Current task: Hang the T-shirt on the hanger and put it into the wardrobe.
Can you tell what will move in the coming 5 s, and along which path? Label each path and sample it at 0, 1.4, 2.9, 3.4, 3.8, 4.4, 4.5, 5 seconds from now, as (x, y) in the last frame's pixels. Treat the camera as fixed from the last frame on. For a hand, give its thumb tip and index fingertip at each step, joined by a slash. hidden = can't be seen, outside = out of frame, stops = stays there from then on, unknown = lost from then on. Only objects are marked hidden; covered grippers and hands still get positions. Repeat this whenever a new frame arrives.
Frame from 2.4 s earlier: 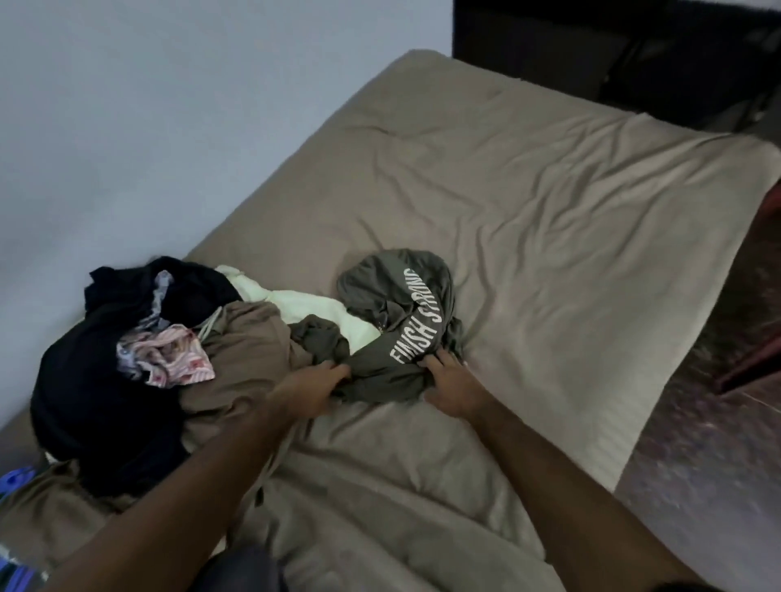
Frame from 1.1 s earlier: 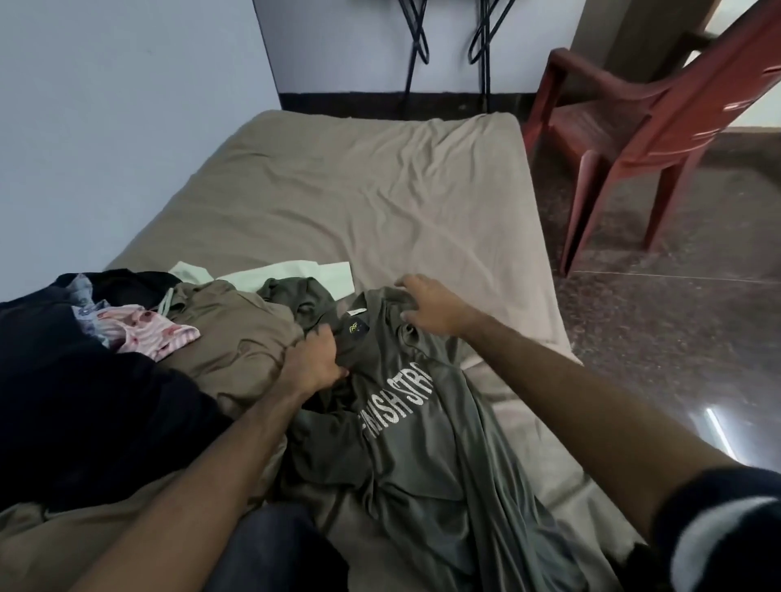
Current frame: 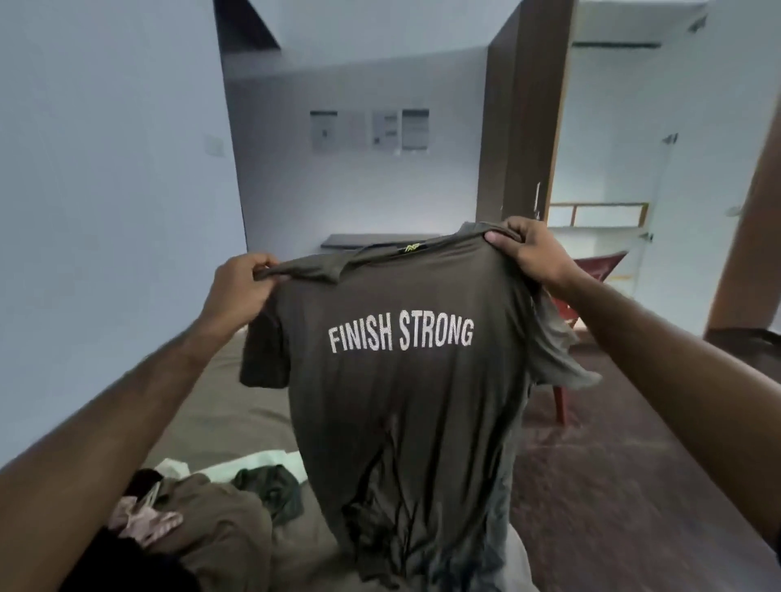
olive green FINISH STRONG T-shirt: (405, 397) (379, 549) (383, 528) (381, 513) (384, 510) stops
left hand: (283, 276)/(284, 275) (321, 424)/(328, 414) outside (277, 576)/(288, 558) outside outside outside outside
right hand: (486, 237)/(503, 253) (420, 417)/(428, 406) outside (495, 568)/(481, 538) outside (513, 562)/(489, 557) (518, 559)/(496, 544) (473, 584)/(467, 567)

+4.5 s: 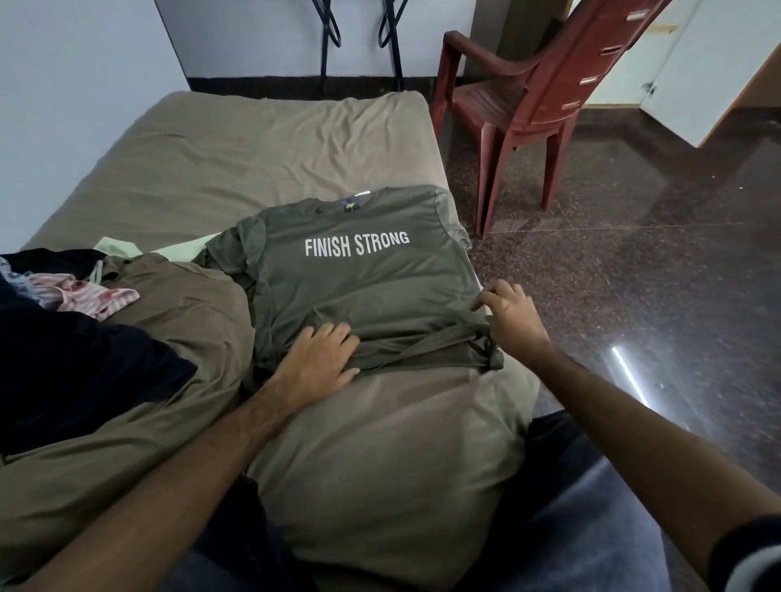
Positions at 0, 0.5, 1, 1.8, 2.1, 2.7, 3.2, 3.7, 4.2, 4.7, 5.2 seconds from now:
olive green FINISH STRONG T-shirt: (362, 287) (360, 285) (362, 286) (353, 304) stops
blue plastic hanger: hidden hidden hidden hidden hidden hidden outside outside outside outside (238, 187)
left hand: (354, 372)/(348, 351) (390, 369)/(382, 351) (378, 360)/(363, 351) (329, 321)/(331, 313) (308, 255)/(299, 235) (261, 264)/(258, 254) outside outside outside outside (144, 154)/(188, 172)
right hand: (496, 321)/(477, 310) (452, 341)/(447, 329) (462, 314)/(460, 306) (416, 323)/(410, 324) (382, 228)/(393, 206) (308, 263)/(302, 239) outside outside outside (31, 328)/(27, 359) (315, 220)/(313, 215)

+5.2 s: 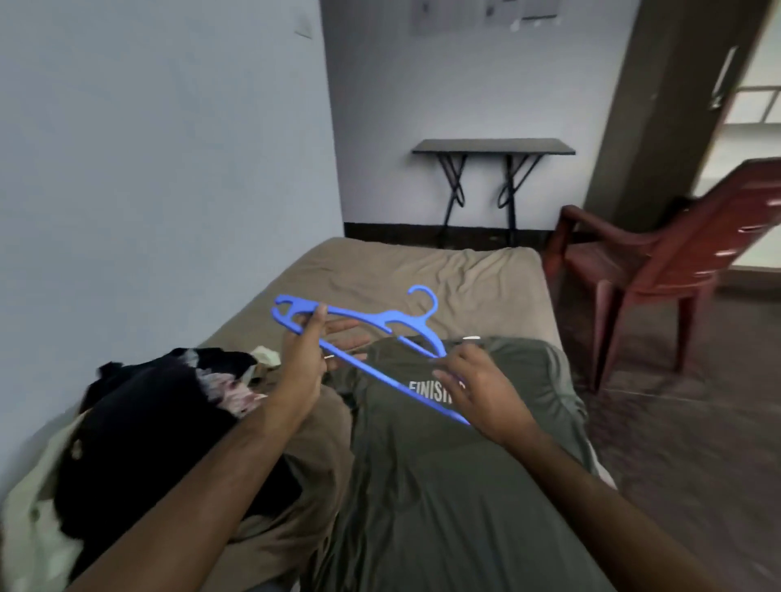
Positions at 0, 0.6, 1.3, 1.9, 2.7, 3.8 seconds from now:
olive green FINISH STRONG T-shirt: (451, 470) (451, 470) (465, 422) (466, 426) (463, 424) (465, 317)
blue plastic hanger: (384, 339) (505, 303) (458, 305) (489, 326) (472, 338) (478, 163)
left hand: (326, 307)/(348, 319) (431, 329)/(437, 331) (461, 339)/(455, 338) (423, 342)/(418, 342) (431, 333)/(428, 328) (457, 184)/(446, 194)
right hand: (437, 372)/(435, 364) (554, 303)/(548, 305) (498, 301)/(491, 305) (514, 300)/(510, 307) (481, 312)/(477, 316) (515, 180)/(533, 182)

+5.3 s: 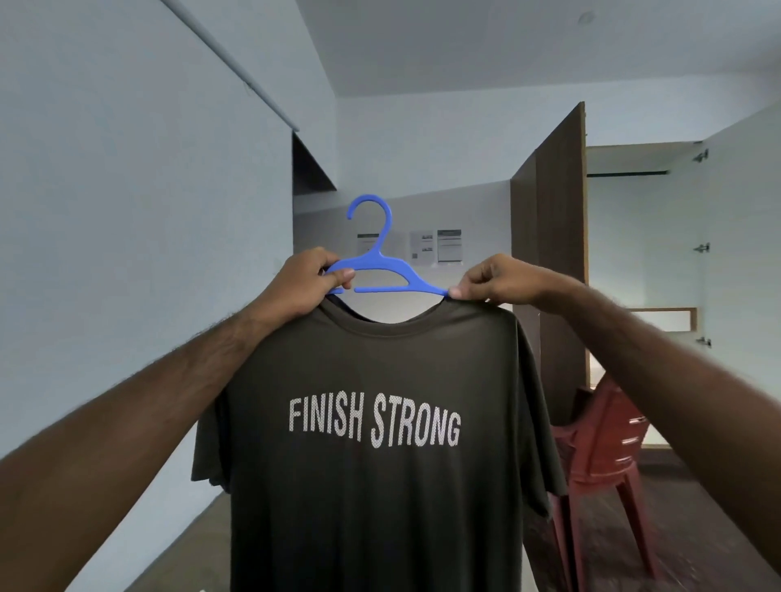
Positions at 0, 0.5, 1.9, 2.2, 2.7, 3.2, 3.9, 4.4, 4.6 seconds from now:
olive green FINISH STRONG T-shirt: (376, 458) (391, 430) (585, 283) (648, 237) (658, 240) (663, 252) (652, 247) (596, 248) (583, 248)
blue plastic hanger: (376, 266) (394, 258) (599, 149) (643, 101) (661, 133) (663, 172) (647, 186) (601, 200) (590, 202)
left hand: (350, 270)/(350, 286) (380, 274)/(373, 268) (569, 151)/(561, 153) (613, 107)/(605, 110) (636, 139)/(627, 143) (641, 178)/(635, 181) (637, 191)/(632, 193) (596, 202)/(592, 202) (585, 204)/(581, 204)
right hand: (450, 294)/(461, 307) (451, 234)/(446, 246) (653, 163)/(663, 166) (706, 101)/(712, 107) (719, 131)/(721, 135) (703, 173)/(703, 175) (674, 214)/(666, 205) (629, 222)/(624, 214) (610, 226)/(606, 217)

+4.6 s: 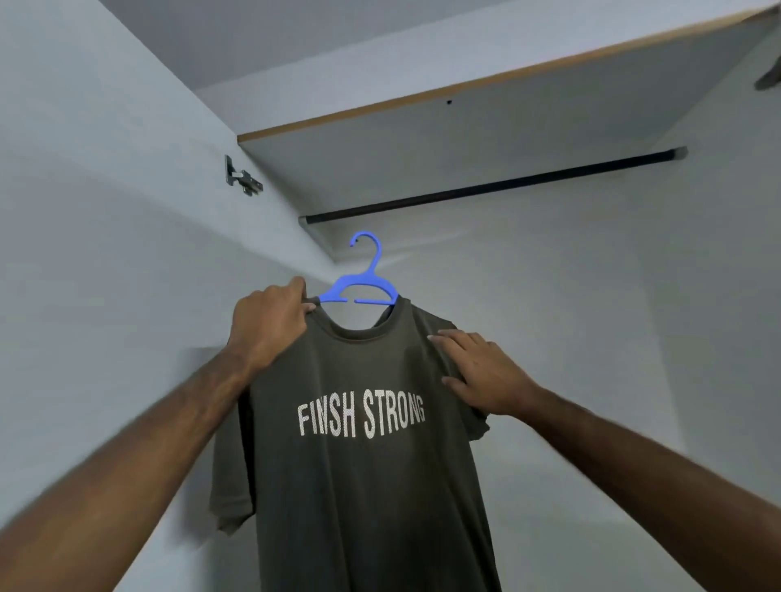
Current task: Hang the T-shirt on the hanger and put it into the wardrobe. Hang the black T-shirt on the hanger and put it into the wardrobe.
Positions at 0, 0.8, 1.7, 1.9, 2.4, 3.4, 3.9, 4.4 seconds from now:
olive green FINISH STRONG T-shirt: (366, 458) (358, 354) (315, 331) (319, 335) (336, 355) (336, 355) hidden hidden
blue plastic hanger: (365, 282) (362, 260) (338, 241) (336, 242) (340, 243) hidden hidden hidden
left hand: (308, 299)/(293, 302) (341, 257)/(334, 259) (317, 238)/(307, 236) (317, 240)/(306, 236) (316, 357)/(312, 339) outside unknown
right hand: (443, 376)/(432, 333) (400, 317)/(389, 294) (344, 313)/(347, 284) (339, 298)/(347, 271) (338, 340)/(343, 313) outside unknown

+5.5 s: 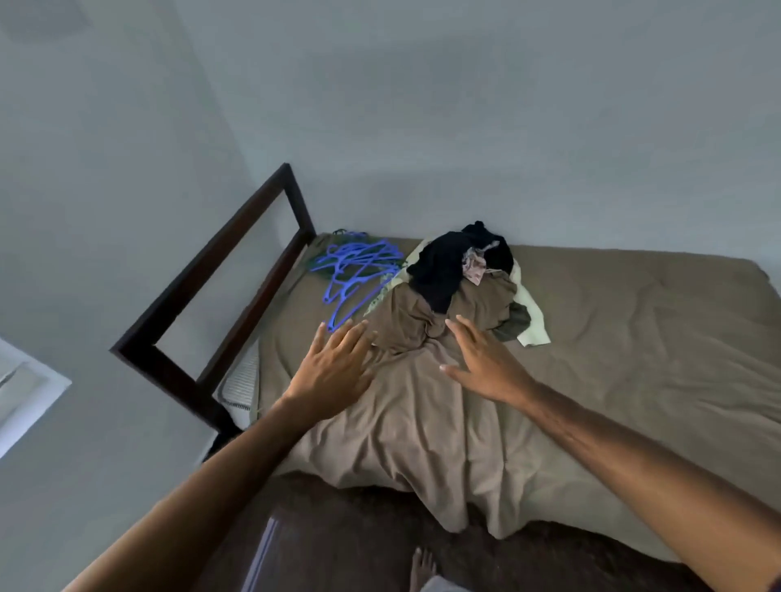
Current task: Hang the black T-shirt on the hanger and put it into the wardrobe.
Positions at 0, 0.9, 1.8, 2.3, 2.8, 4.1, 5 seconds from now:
black T-shirt: (439, 269) (439, 269) (505, 262) (547, 306) (550, 319) (512, 340) (451, 325)
brown garment: (433, 311) (433, 311) (439, 303) (435, 296) (463, 269) (459, 282) (459, 282)
left hand: (373, 378)/(368, 342) (385, 322)/(392, 294) (423, 270)/(432, 246) (454, 316)/(479, 313) (507, 284)/(499, 284) (522, 306)/(521, 307) (480, 291)/(495, 293)
right hand: (441, 368)/(450, 321) (429, 305)/(436, 280) (551, 265)/(545, 269) (521, 308)/(541, 293) (563, 345)/(558, 345) (532, 335)/(533, 344) (501, 264)/(490, 264)

